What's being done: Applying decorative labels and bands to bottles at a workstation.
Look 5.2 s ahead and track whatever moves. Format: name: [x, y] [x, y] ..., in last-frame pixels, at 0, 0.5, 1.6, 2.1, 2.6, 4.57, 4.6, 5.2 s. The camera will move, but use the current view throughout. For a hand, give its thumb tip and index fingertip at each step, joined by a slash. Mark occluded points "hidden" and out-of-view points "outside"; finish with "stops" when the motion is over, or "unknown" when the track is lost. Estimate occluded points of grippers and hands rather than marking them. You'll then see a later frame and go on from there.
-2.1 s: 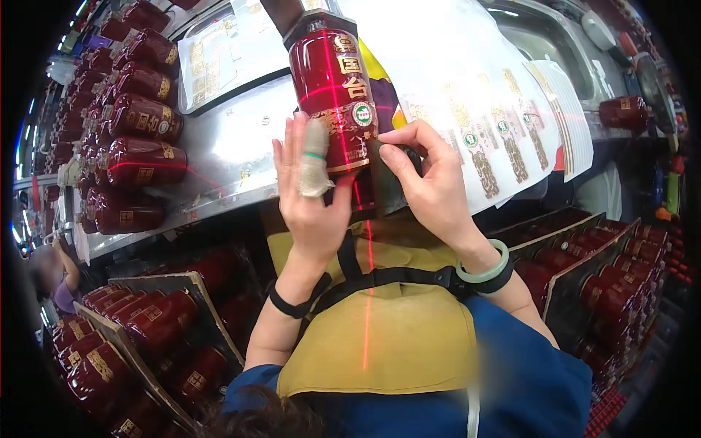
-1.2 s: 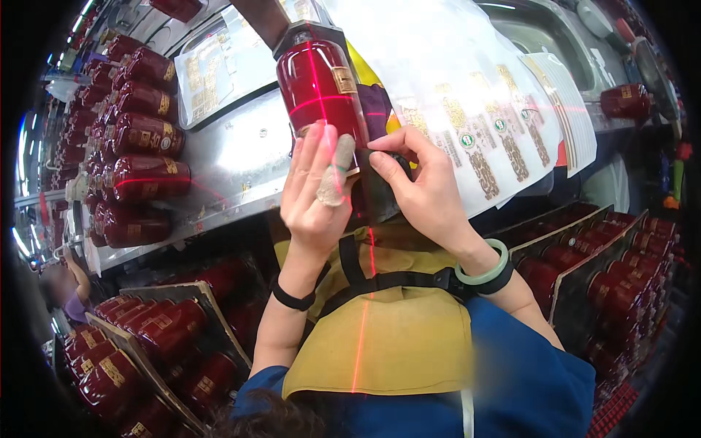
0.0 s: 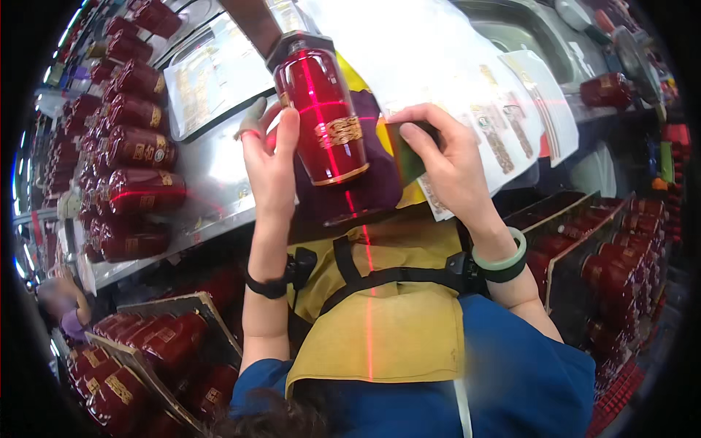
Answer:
red bottle with gold labels: [322, 113] [428, 200] [604, 315] hidden hidden hidden hidden hidden
red bottle with gold labels: [607, 91] [607, 91] [607, 91] [607, 91] [605, 91] [313, 125] stops
dark flat scraper card: [409, 151] [496, 125] hidden hidden hidden hidden hidden hidden
left hand: [287, 113]/[269, 104] [415, 217]/[405, 139] [466, 209]/[487, 161] [433, 175]/[442, 125] [372, 172]/[371, 126] [337, 181]/[281, 131] stops
right hand: [402, 129]/[391, 121] [467, 141]/[471, 127] [625, 317]/[620, 327] [634, 86]/[640, 86] [618, 77]/[622, 83] [518, 65]/[515, 49] [517, 63]/[513, 45] [516, 72]/[508, 56]

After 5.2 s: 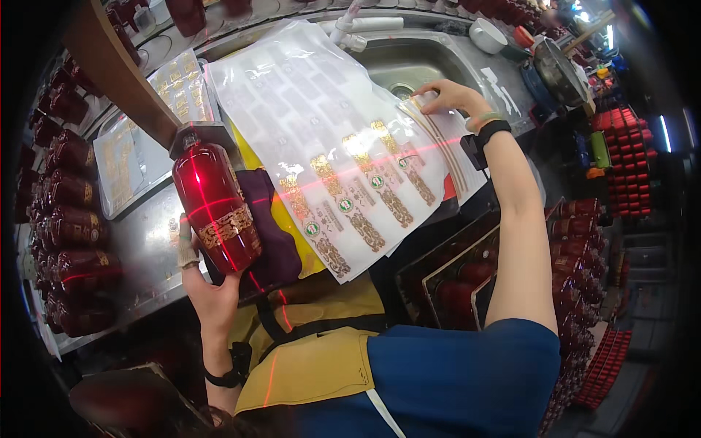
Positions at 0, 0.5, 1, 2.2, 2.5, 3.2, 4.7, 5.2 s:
red bottle with gold labels: [216, 205] [215, 207] [217, 205] [219, 185] stops
thin gold band strip: [445, 148] [443, 141] [441, 137] [429, 122] [438, 124] [435, 120] [445, 133] [448, 134]
left hand: [241, 258]/[184, 217] [242, 259]/[187, 218] [243, 258]/[188, 216] [405, 95]/[384, 65] [415, 85]/[407, 68] [412, 87]/[399, 74] [418, 96]/[405, 71] [427, 100]/[408, 72]
right hand: [421, 114]/[414, 97] [418, 96]/[414, 94] [420, 92]/[419, 87] [416, 97]/[414, 94] [422, 93]/[421, 91] [422, 88]/[421, 86] [429, 100]/[427, 101] [431, 95]/[427, 99]

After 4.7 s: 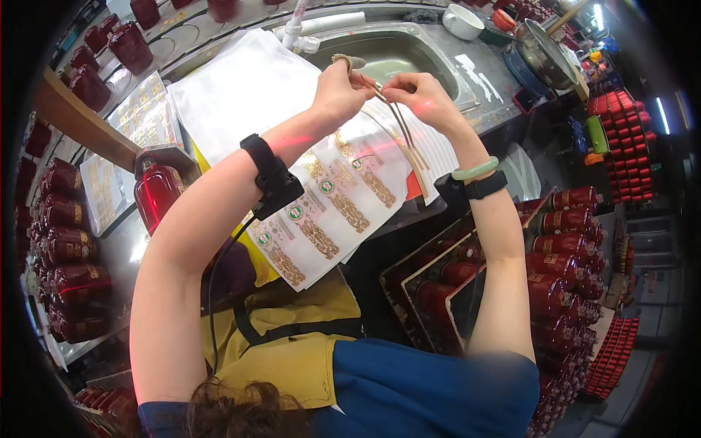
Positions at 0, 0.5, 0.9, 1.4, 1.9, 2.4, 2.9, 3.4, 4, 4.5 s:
dark flat scraper card: hidden hidden hidden hidden hidden hidden hidden [404, 103] [408, 129] [412, 129]
thin gold band strip: [403, 128] [405, 129] [402, 124] [392, 123] [394, 128] [394, 124] stops
left hand: [373, 92]/[360, 67] [382, 94]/[363, 68] [379, 97]/[366, 68] [379, 102]/[369, 80] [373, 98]/[358, 88] [377, 99]/[358, 91] [374, 97]/[357, 87] [372, 89]/[363, 78] [378, 94]/[372, 82] [378, 104]/[372, 97]

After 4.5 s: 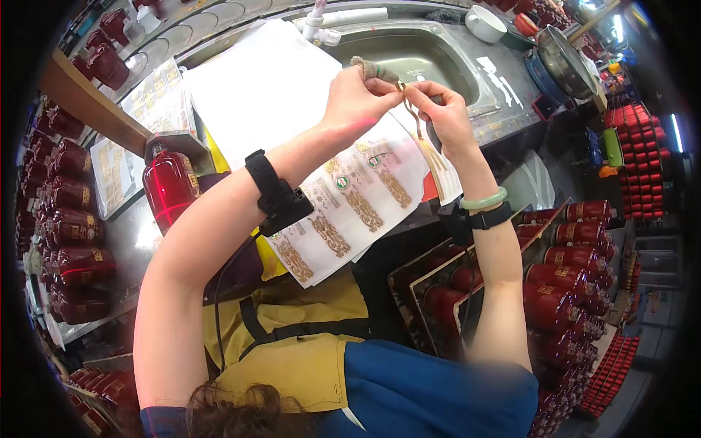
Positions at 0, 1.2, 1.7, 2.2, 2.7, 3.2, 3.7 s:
red bottle with gold labels: [175, 195] [175, 195] [175, 195] [175, 195] [175, 195] [182, 208] [188, 207]
dark flat scraper card: [433, 129] hidden hidden hidden hidden [317, 231] [240, 261]
thin gold band strip: [415, 118] hidden hidden [306, 232] [285, 230] [272, 228] [207, 264]
left hand: [399, 101]/[392, 94] [409, 85]/[407, 80] [403, 78]/[390, 50] [253, 160]/[242, 118] [193, 266]/[162, 221] [218, 250]/[159, 221] [211, 256]/[163, 221]

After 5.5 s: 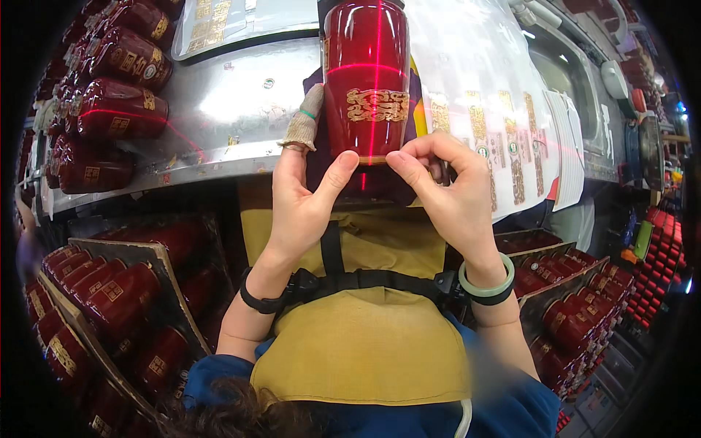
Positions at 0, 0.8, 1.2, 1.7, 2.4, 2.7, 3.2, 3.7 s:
dark flat scraper card: [444, 172] [442, 170] [440, 170] [472, 166] [465, 167] [470, 162] stops
thin gold band strip: [372, 160] [369, 160] [370, 159] [393, 159] [383, 158] [388, 157] [385, 158] [395, 156]
left hand: [355, 153]/[318, 93] [352, 154]/[316, 95] [361, 170]/[337, 137] [349, 154]/[351, 139] [347, 153]/[343, 140] [346, 156]/[338, 138] [349, 152]/[343, 135] [358, 153]/[353, 135]
right hand: [394, 160]/[403, 162] [392, 158]/[405, 162] [391, 158]/[404, 162] [425, 159]/[431, 164] [422, 159]/[428, 164] [427, 154]/[432, 160] stops

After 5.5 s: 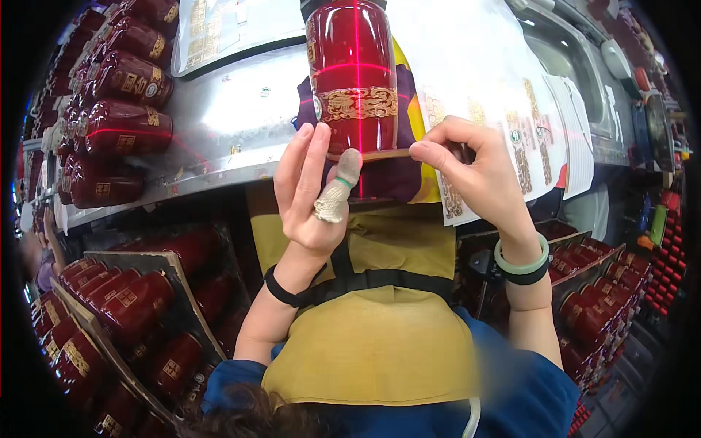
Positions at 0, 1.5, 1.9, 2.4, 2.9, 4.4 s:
dark flat scraper card: [460, 154] [452, 151] [448, 154] [439, 152] [439, 154] [398, 177]
thin gold band strip: [383, 154] [383, 152] [374, 156] [364, 156] [373, 155] [363, 155]
left hand: [346, 152]/[334, 135] [354, 152]/[346, 134] [337, 154]/[329, 136] [337, 154]/[326, 136] [359, 152]/[355, 135] [344, 161]/[334, 124]
right hand: [414, 151]/[423, 154] [407, 148]/[417, 149] [402, 152]/[412, 151] [391, 150]/[402, 147] [393, 151]/[404, 148] [403, 145]/[400, 136]

